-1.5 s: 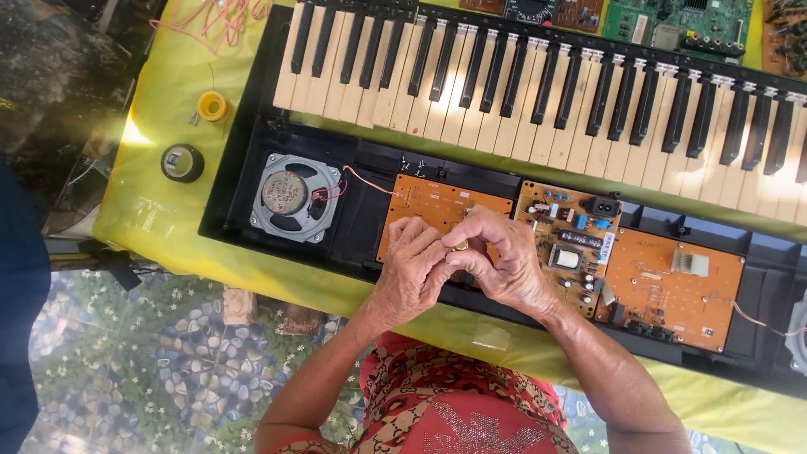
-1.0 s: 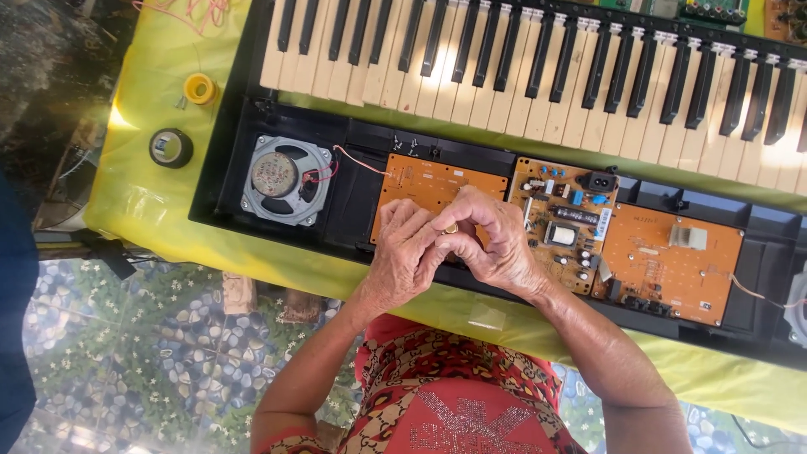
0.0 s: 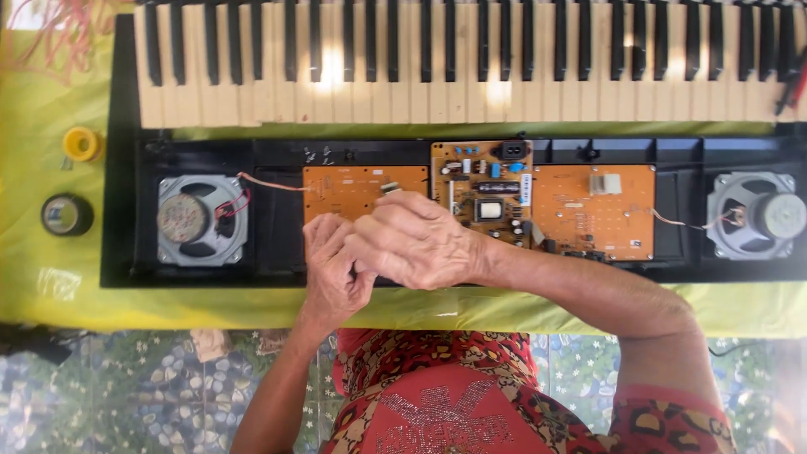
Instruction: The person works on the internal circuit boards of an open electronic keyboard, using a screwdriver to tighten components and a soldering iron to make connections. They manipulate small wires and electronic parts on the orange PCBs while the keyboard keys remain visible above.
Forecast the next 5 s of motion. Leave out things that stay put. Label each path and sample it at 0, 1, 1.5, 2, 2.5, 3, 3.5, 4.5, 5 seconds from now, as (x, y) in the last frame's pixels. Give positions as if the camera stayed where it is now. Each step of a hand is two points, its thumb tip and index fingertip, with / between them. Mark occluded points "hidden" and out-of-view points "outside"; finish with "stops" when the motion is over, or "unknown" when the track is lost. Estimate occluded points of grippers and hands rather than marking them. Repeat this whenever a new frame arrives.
left hand: (378, 259)/(371, 261) (385, 248)/(381, 253) (391, 248)/(384, 246) (381, 246)/(382, 251) (375, 251)/(369, 254) (276, 248)/(293, 232) (277, 246)/(298, 240) (311, 161)/(315, 161) (332, 153)/(321, 146)
right hand: (355, 267)/(339, 241) (370, 271)/(343, 252) (369, 257)/(357, 255) (376, 274)/(345, 253) (361, 272)/(343, 255) (356, 249)/(351, 234) (352, 248)/(340, 231) (367, 266)/(355, 249) (372, 254)/(364, 239)

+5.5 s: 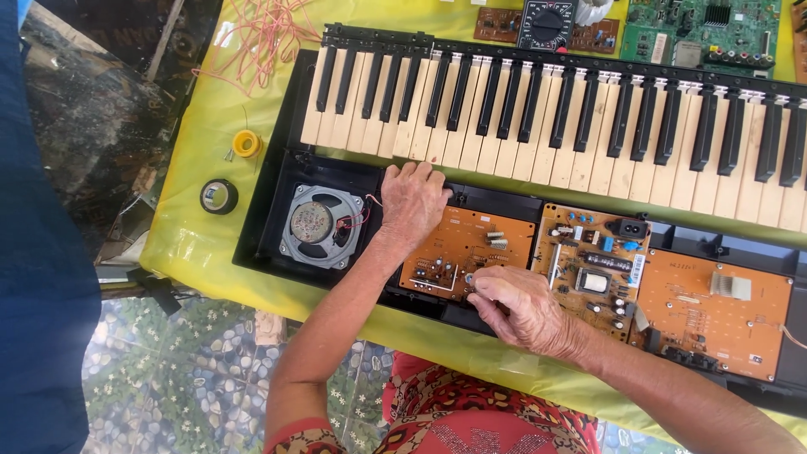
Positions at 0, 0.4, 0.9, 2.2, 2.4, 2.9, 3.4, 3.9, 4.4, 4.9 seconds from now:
left hand: (445, 194)/(435, 187) (440, 193)/(433, 189) (435, 190)/(431, 189) (388, 289)/(401, 265) (383, 293)/(400, 269) (394, 285)/(408, 278) (388, 283)/(392, 283) (389, 281)/(399, 273) (393, 284)/(405, 266) (395, 287)/(406, 264)

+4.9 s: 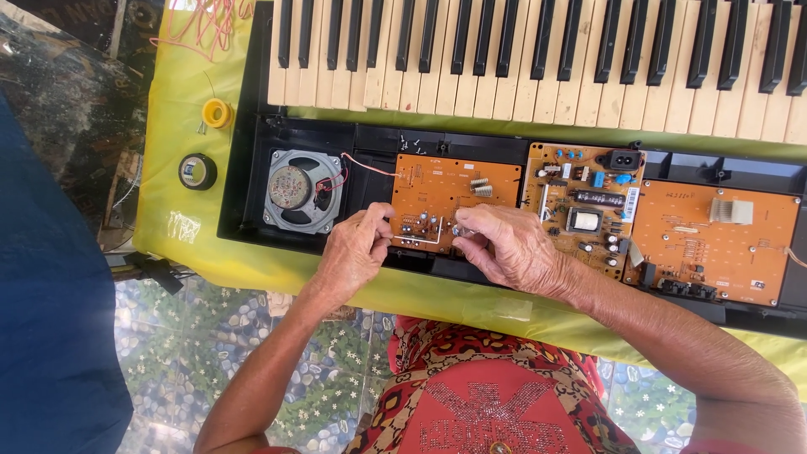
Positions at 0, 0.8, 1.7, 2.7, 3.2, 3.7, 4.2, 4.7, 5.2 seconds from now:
small clear-handled screwdriver: (463, 231) (465, 228) (464, 228) (465, 228) (464, 231) (467, 229) (432, 235) (410, 228) (391, 231)
left hand: (383, 244)/(392, 219) (387, 245)/(392, 231) (383, 242)/(386, 239) stops
right hand: (460, 237)/(460, 212) (459, 234)/(461, 210) (460, 234)/(462, 212) (457, 236)/(460, 211) (457, 237)/(458, 210) (457, 238)/(459, 207) (427, 242)/(419, 213) (403, 235)/(393, 204) (396, 243)/(382, 214)

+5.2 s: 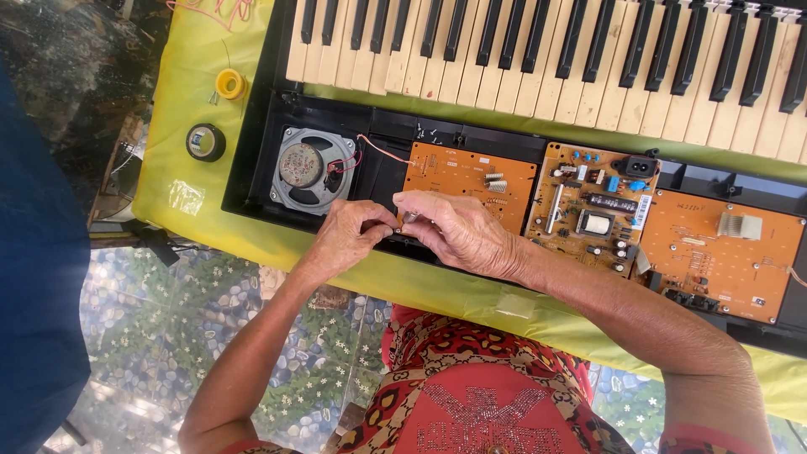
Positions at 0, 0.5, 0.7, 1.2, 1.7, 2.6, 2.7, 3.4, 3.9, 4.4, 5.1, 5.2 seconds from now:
right hand: (410, 230)/(401, 198) (409, 228)/(397, 197) (408, 228)/(396, 199) (409, 228)/(399, 199) (407, 229)/(396, 198) (407, 227)/(403, 196) (408, 228)/(404, 195) (407, 231)/(396, 202) (405, 228)/(391, 201) stops

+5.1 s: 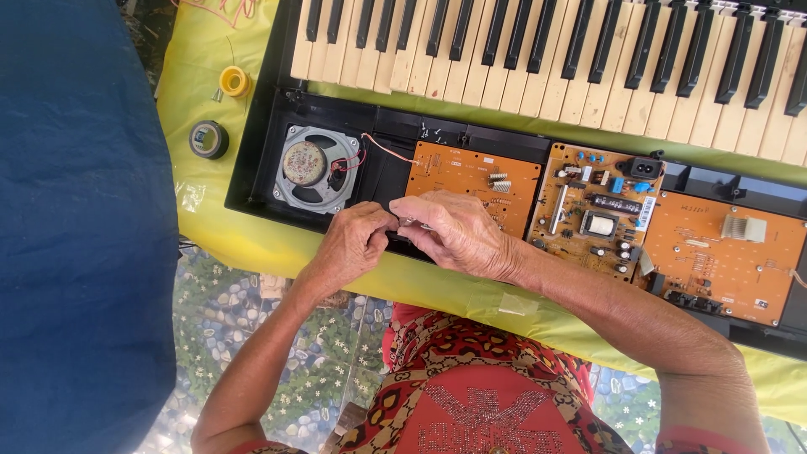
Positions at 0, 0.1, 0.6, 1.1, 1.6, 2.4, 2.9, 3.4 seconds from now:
right hand: (402, 227)/(392, 202) (402, 227)/(391, 202) (401, 235)/(386, 218) (404, 233)/(389, 217) (400, 232)/(387, 214) (397, 227)/(390, 210) (393, 235)/(378, 232) (433, 232)/(360, 225)

